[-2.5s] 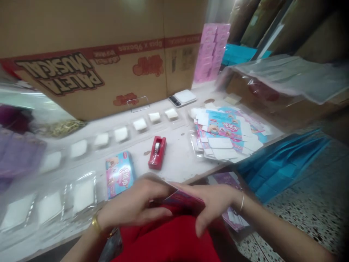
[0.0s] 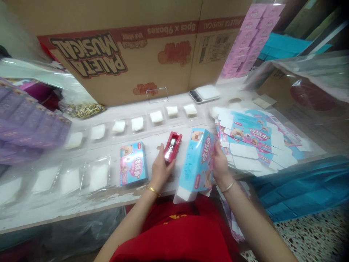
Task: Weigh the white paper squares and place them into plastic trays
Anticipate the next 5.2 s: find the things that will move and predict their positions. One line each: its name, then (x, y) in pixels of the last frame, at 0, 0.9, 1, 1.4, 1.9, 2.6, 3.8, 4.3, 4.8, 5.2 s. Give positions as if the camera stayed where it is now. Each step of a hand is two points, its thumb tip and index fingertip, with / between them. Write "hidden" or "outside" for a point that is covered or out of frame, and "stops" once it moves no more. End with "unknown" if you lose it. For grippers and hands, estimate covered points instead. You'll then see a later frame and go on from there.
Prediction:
blue and pink printed box: (197, 163) (193, 145) (193, 145) (191, 151) (185, 159) (181, 176) (160, 180) (183, 197) (176, 163) (179, 168)
clear plastic tray with white paper: (99, 175) (99, 175) (99, 175) (99, 175) (99, 175) (99, 175) (128, 166) hidden hidden hidden
left hand: (176, 160)/(162, 144) (173, 153)/(170, 158) (172, 156)/(170, 162) (171, 158)/(167, 164) (181, 162)/(177, 175) (178, 231)/(185, 224) (112, 158)/(114, 155) (169, 214)/(177, 176) (167, 170)/(171, 155) (170, 182)/(179, 167)
right hand: (215, 140)/(204, 138) (202, 131)/(191, 132) (202, 131)/(191, 132) (207, 132)/(198, 131) (195, 178)/(195, 169) (194, 169)/(184, 152) (168, 200)/(166, 167) (186, 205)/(177, 170) (187, 171)/(193, 152) (188, 173)/(184, 166)

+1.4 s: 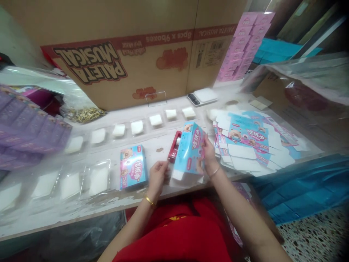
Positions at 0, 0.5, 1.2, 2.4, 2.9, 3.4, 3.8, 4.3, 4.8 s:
blue and pink printed box: (190, 153) (183, 160) (180, 177) (159, 182) (182, 197) (175, 164) (178, 169) (177, 166) (177, 166)
clear plastic tray with white paper: (99, 180) (99, 180) (99, 180) (129, 168) hidden hidden hidden hidden hidden
left hand: (170, 159)/(167, 166) (179, 162)/(176, 176) (177, 230)/(183, 223) (112, 160)/(114, 158) (168, 214)/(176, 177) (166, 171)/(170, 156) (169, 183)/(178, 168) (169, 174)/(177, 165) (167, 181)/(168, 158)
right hand: (204, 133)/(197, 133) (193, 178)/(192, 169) (192, 169)/(183, 154) (168, 202)/(166, 168) (185, 205)/(176, 171) (186, 172)/(191, 154) (187, 174)/(183, 167) (187, 171)/(187, 169) (188, 172)/(185, 167)

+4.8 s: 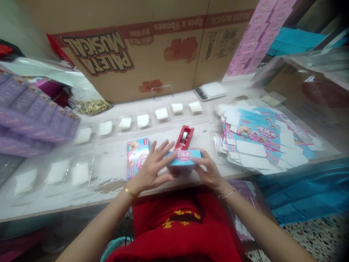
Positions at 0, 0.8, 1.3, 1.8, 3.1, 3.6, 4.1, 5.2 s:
blue and pink printed box: (184, 159) (204, 138) (203, 139) (198, 147) hidden hidden (136, 132) hidden
bunch of flat printed cartons: hidden hidden hidden hidden hidden (252, 127) (253, 123) (230, 77)
left hand: (174, 173)/(176, 151) (180, 142)/(178, 152) (178, 152)/(175, 158) (173, 154)/(170, 159) unknown
right hand: (196, 166)/(193, 160) (202, 128)/(198, 127) (205, 126)/(195, 127) (217, 127)/(210, 127) (253, 133)/(254, 128) (269, 131)/(292, 136) (278, 126)/(300, 129) (254, 145)/(270, 140)

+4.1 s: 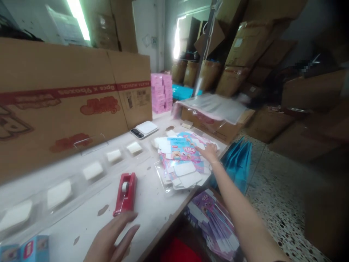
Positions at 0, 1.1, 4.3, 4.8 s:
bunch of flat printed cartons: (183, 149) (152, 124) hidden (215, 167)
left hand: (140, 217)/(141, 206) (149, 127)/(146, 131) unknown
right hand: (195, 148)/(206, 144) (187, 169)/(195, 159) unknown

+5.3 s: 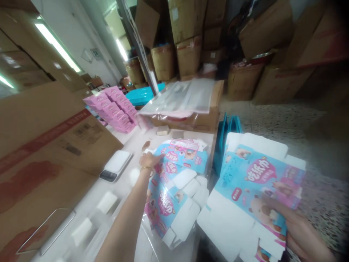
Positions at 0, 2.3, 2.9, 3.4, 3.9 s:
blue and pink printed box: (184, 154) (184, 154) (175, 154) (170, 147) (157, 214)
bunch of flat printed cartons: (254, 193) (174, 201) (169, 201) stops
left hand: (164, 154)/(153, 156) (160, 234)/(151, 212) (157, 245)/(159, 235) (147, 237)/(159, 233) (137, 232)/(137, 221)

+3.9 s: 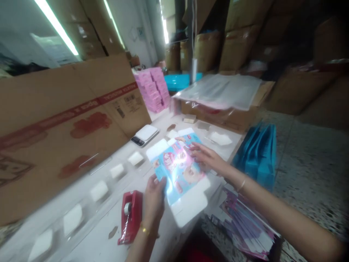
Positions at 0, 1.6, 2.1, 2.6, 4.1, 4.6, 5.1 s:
blue and pink printed box: (180, 172) outside outside outside (146, 215) (142, 216) (134, 257)
right hand: (193, 155)/(188, 146) outside outside outside (144, 193)/(136, 200) (146, 192)/(136, 201) (139, 222)/(142, 210)

